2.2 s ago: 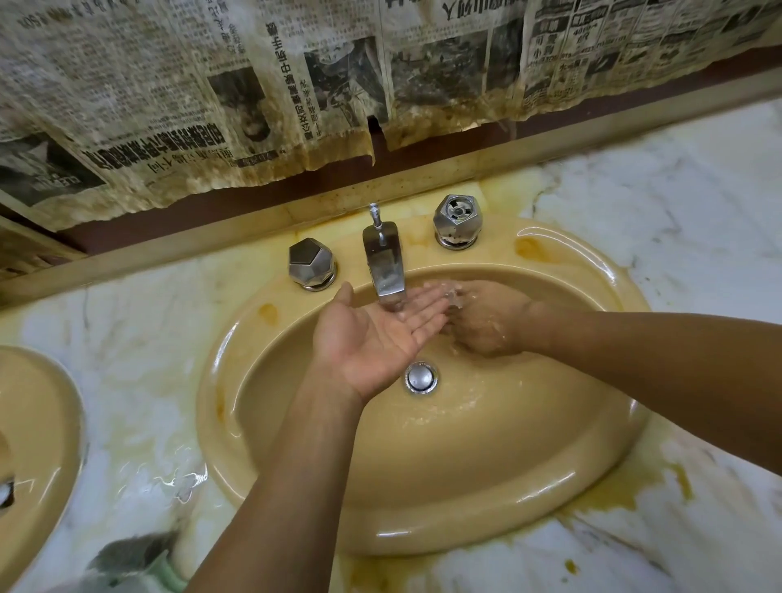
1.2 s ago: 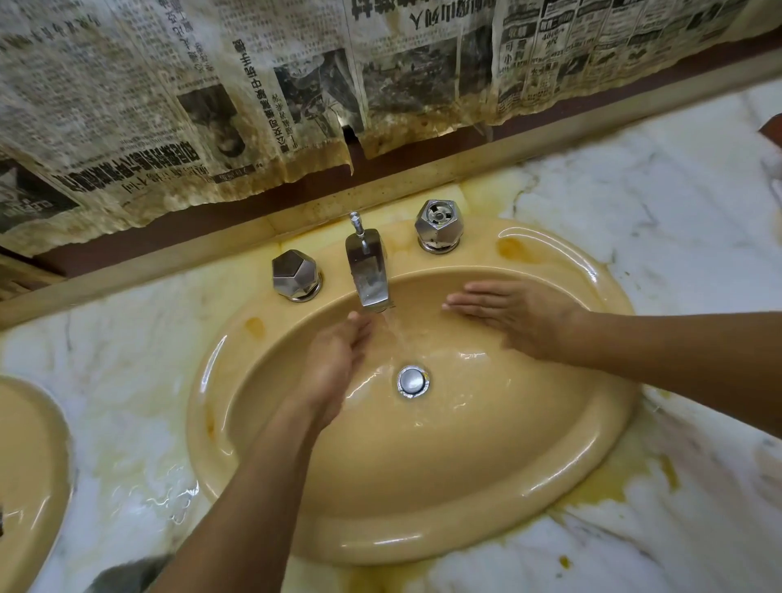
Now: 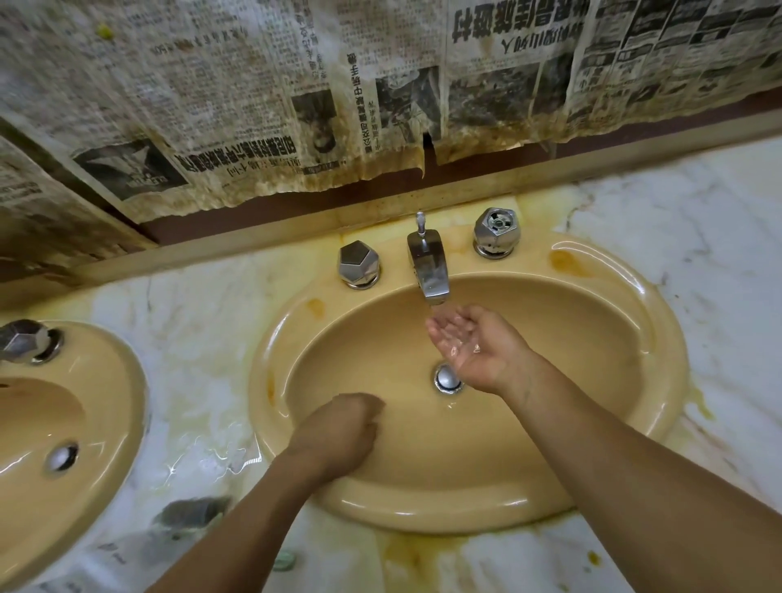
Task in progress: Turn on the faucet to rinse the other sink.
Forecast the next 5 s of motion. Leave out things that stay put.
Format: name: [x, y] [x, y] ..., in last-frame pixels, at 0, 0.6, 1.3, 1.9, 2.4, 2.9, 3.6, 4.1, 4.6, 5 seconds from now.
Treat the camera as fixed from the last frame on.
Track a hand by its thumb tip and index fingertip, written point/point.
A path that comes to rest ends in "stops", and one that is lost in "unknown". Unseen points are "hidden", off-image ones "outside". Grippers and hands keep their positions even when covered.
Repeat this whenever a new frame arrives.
left hand: [371, 419]/[382, 409] [418, 262]/[409, 242] [410, 242]/[438, 232] [403, 210]/[424, 218] [410, 213]/[429, 227] [395, 281]/[420, 274] [406, 313]/[426, 304] [366, 226]/[396, 239] [433, 298]/[456, 291] [385, 268]/[403, 256]
right hand: [453, 309]/[451, 318] [481, 281]/[452, 283] [465, 302]/[440, 303] [481, 300]/[456, 304] [468, 229]/[438, 239] [530, 324]/[503, 324] [523, 277]/[492, 287] [464, 203]/[432, 228] [458, 188]/[417, 216] [493, 224]/[451, 234]

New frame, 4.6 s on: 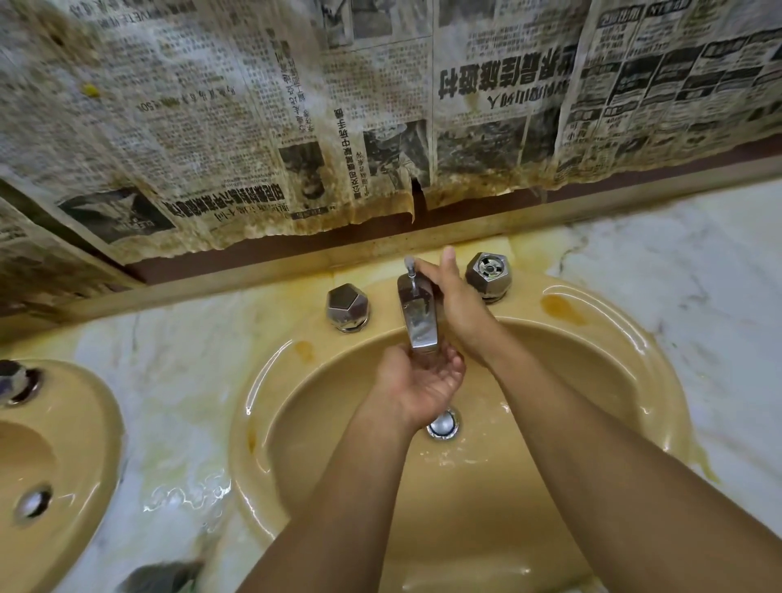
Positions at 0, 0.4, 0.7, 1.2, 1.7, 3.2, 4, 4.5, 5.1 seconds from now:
left hand: [423, 344]/[446, 339] [373, 316]/[391, 305] [344, 274]/[381, 281] [326, 335]/[315, 313] [373, 322]/[328, 277] [376, 307]/[346, 292] [347, 362]/[316, 311] [342, 363]/[335, 329] [339, 358]/[326, 315]
right hand: [446, 238]/[408, 260] [483, 271]/[442, 276] [439, 219]/[395, 258] [473, 336]/[432, 345] [451, 335]/[409, 336] [428, 260]/[410, 270] [431, 331]/[392, 336] [426, 325]/[390, 334] [469, 348]/[447, 348]

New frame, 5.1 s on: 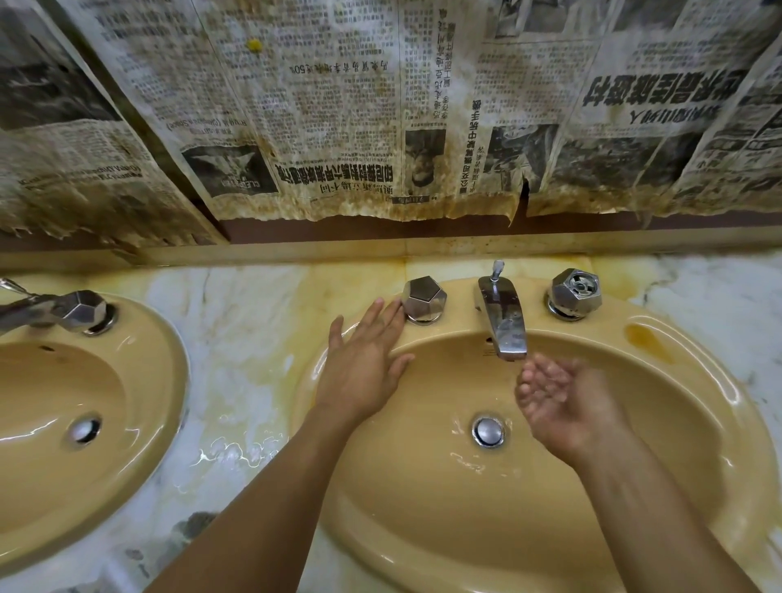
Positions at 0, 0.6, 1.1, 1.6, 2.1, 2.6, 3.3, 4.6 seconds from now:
left hand: [408, 348]/[400, 303] [418, 352]/[392, 294] [388, 365]/[376, 310] [342, 395]/[343, 339] [358, 409]/[338, 350] [399, 366]/[388, 299] [333, 445]/[306, 395] [342, 435]/[308, 382]
right hand: [549, 363]/[529, 359] [554, 282]/[527, 280] [505, 363]/[482, 355] [476, 344]/[433, 355] [486, 362]/[464, 357] [512, 373]/[479, 365] [468, 366]/[433, 375] [467, 389]/[437, 404]

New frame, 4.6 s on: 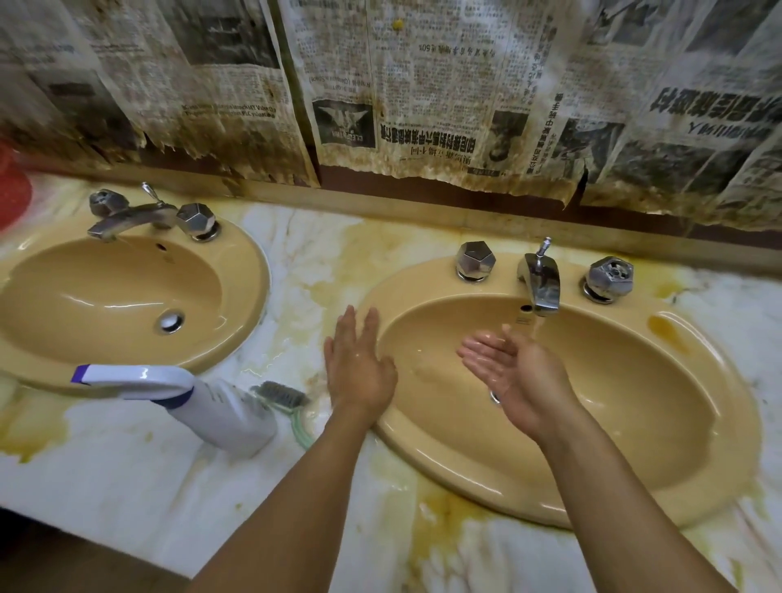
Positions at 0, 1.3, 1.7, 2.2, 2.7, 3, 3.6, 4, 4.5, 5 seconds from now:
left hand: [387, 354]/[368, 306] [402, 395]/[363, 336] [410, 386]/[370, 338] [432, 483]/[424, 429] [437, 483]/[418, 426] [437, 481]/[417, 426] [443, 487]/[426, 427] [552, 534]/[508, 481] [477, 510]/[452, 443] [459, 377]/[471, 382]
right hand: [502, 327]/[474, 337] [557, 341]/[526, 333] [531, 324]/[508, 322] [457, 391]/[441, 404] [566, 347]/[535, 341] [552, 323]/[537, 318] [545, 392]/[509, 394] [630, 463]/[585, 478] [666, 524]/[656, 497] [638, 524]/[626, 489]

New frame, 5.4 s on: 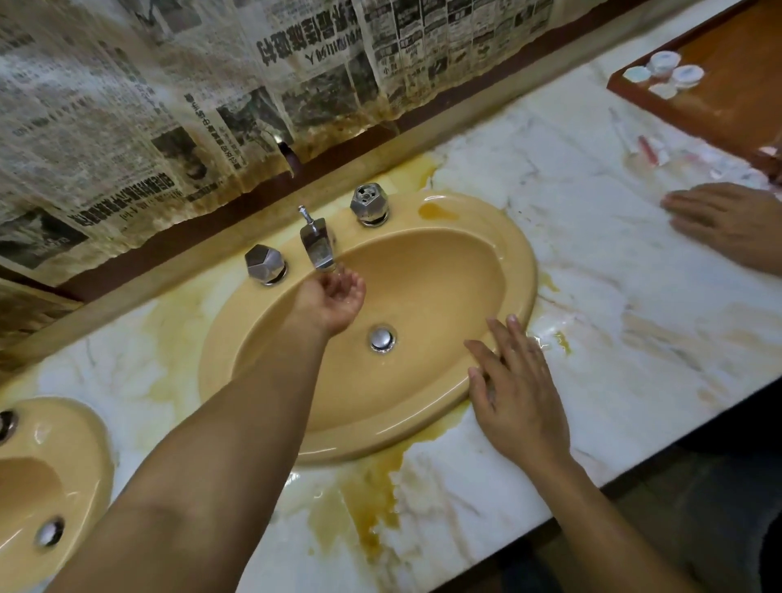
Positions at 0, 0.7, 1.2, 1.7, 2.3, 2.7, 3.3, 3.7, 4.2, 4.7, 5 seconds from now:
left hand: [334, 276]/[346, 268] [360, 286]/[359, 279] [306, 369]/[320, 391] [293, 367]/[310, 381] [289, 366]/[307, 379] [294, 370]/[312, 383] [334, 304]/[352, 301] [339, 272]/[357, 260] [393, 280]/[404, 270] [334, 342]/[355, 344] [329, 358]/[342, 353]
right hand: [479, 369]/[472, 344] [490, 360]/[526, 323] [404, 398]/[470, 369] [399, 402]/[463, 374] [467, 348]/[522, 310] [426, 384]/[492, 347] [481, 324]/[535, 274] [484, 322]/[538, 271] [476, 322]/[540, 279] [498, 314]/[537, 261] [481, 333]/[531, 283]

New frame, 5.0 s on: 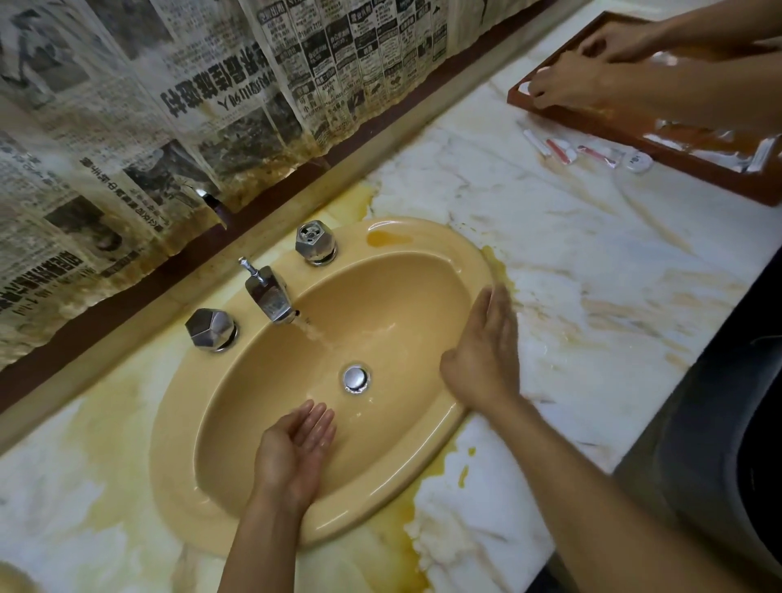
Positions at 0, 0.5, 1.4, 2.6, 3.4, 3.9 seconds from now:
left hand: [306, 415]/[319, 406] [304, 345]/[323, 335] [350, 345]/[367, 332] [354, 273]/[377, 262] [309, 342]/[323, 323] [303, 322]/[306, 310]
right hand: [459, 349]/[494, 289] [455, 352]/[503, 302] [466, 307]/[481, 252] [461, 304]/[479, 245] [431, 267]/[419, 204] [446, 269]/[450, 215]

